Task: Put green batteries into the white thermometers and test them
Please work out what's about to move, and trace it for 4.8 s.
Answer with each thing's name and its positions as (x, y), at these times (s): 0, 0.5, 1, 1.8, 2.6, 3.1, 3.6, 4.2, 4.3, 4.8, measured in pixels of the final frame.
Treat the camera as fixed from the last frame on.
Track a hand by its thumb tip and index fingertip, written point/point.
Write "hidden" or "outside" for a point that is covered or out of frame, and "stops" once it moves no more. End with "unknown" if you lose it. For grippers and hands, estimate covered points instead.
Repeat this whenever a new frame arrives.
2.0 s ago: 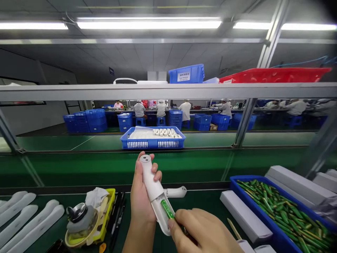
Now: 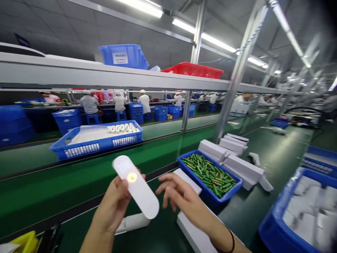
white thermometer: (136, 186) (106, 176) (7, 204) stops
white thermometer: (129, 191) (129, 191) (134, 190) (112, 198) (102, 198) (119, 191) (119, 179) (100, 182) (98, 179) (111, 168)
pair of green batteries: hidden hidden hidden (136, 183) (108, 209) (124, 188) hidden hidden hidden hidden
left hand: (128, 173)/(134, 168) (108, 175)/(106, 172) (135, 190)/(137, 183) (104, 171)/(118, 178) (72, 180)/(93, 188) (94, 176)/(111, 172) (99, 172)/(105, 159) (81, 171)/(94, 163) (88, 167)/(97, 161) (116, 172)/(117, 166)
right hand: (168, 180)/(162, 178) (198, 167)/(198, 165) unknown

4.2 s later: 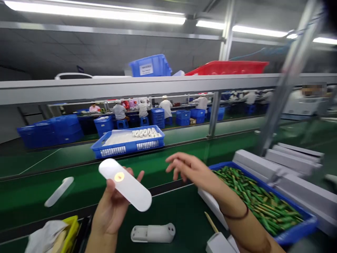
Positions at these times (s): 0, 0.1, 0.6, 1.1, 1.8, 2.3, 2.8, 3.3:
white thermometer: (125, 185) (123, 181) (135, 171) (118, 178) stops
white thermometer: (153, 233) (153, 233) (153, 233) (167, 238) (134, 205) (104, 207) (118, 202) (125, 186)
pair of green batteries: hidden hidden hidden hidden (173, 200) (134, 221) (143, 210) hidden
left hand: (111, 174)/(122, 167) (117, 171)/(124, 165) (139, 176)/(140, 171) (166, 252)/(170, 233) (131, 175)/(140, 181) (103, 180)/(115, 190) (111, 177)/(128, 182) (116, 180)/(124, 169)
right hand: (174, 160)/(169, 164) (200, 150)/(196, 154) (214, 173)/(216, 171) (215, 173)/(217, 171) (166, 182)/(163, 187) (124, 235)/(139, 236) (142, 195)/(147, 199) (141, 198)/(139, 194)

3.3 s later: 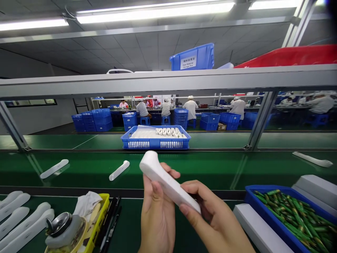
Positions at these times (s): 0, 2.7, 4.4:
blue tray of green batteries: (296, 218) (296, 218) outside
white cardboard box: (258, 228) (258, 228) (194, 221)
left hand: (155, 174)/(160, 164) (233, 212)/(240, 208) (202, 239)/(195, 203)

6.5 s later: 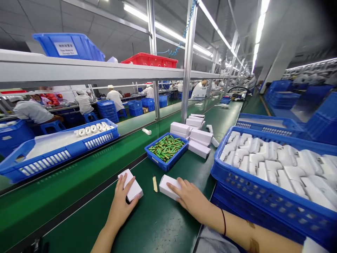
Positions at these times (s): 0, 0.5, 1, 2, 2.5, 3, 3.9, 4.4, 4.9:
white thermometer: (146, 131) (146, 131) (146, 131) (146, 131) (146, 131) (125, 127) (23, 149) (57, 149) (68, 144)
blue tray of green batteries: (166, 150) (166, 150) (166, 150) (168, 147) stops
white cardboard box: (130, 186) (130, 185) (135, 188) hidden hidden hidden hidden (124, 194) (124, 194)
white cardboard box: (174, 188) (191, 158) (193, 156) (193, 156) hidden hidden hidden hidden hidden
wooden stick tool: (155, 184) (155, 184) (155, 181) (163, 164) stops
left hand: (136, 191)/(134, 177) (135, 195)/(139, 182) (141, 201)/(144, 185) unknown
right hand: (179, 199)/(167, 185) (193, 160)/(188, 154) (160, 197)/(151, 190) (162, 151)/(161, 150) (162, 150)/(158, 149) (161, 144)/(160, 147) unknown

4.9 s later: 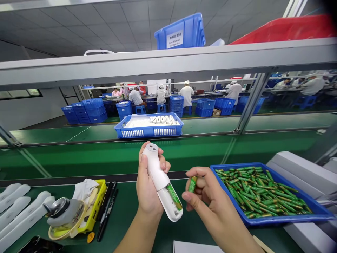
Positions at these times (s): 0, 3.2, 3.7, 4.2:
white thermometer: (162, 182) outside stops
white thermometer: hidden (165, 177) (164, 187) outside
left hand: (145, 153)/(150, 145) (163, 162)/(168, 150) (151, 204)/(171, 171) outside/(133, 214)

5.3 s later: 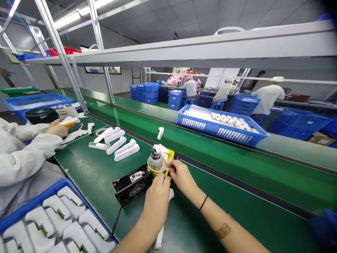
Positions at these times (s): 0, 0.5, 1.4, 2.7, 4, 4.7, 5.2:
white thermometer: (163, 221) (163, 221) (166, 214) (183, 241) outside outside outside
black marker pen: hidden hidden (183, 172) (187, 173) (217, 222) (239, 231) outside
left hand: (164, 182)/(170, 180) (167, 170)/(169, 171) (167, 210)/(163, 203) (194, 232)/(181, 204) (198, 230)/(197, 225) (226, 236)/(220, 232) outside
right hand: (173, 169)/(168, 170) (172, 173)/(172, 176) (169, 190)/(163, 185) (181, 181)/(181, 181) (210, 247)/outside outside outside

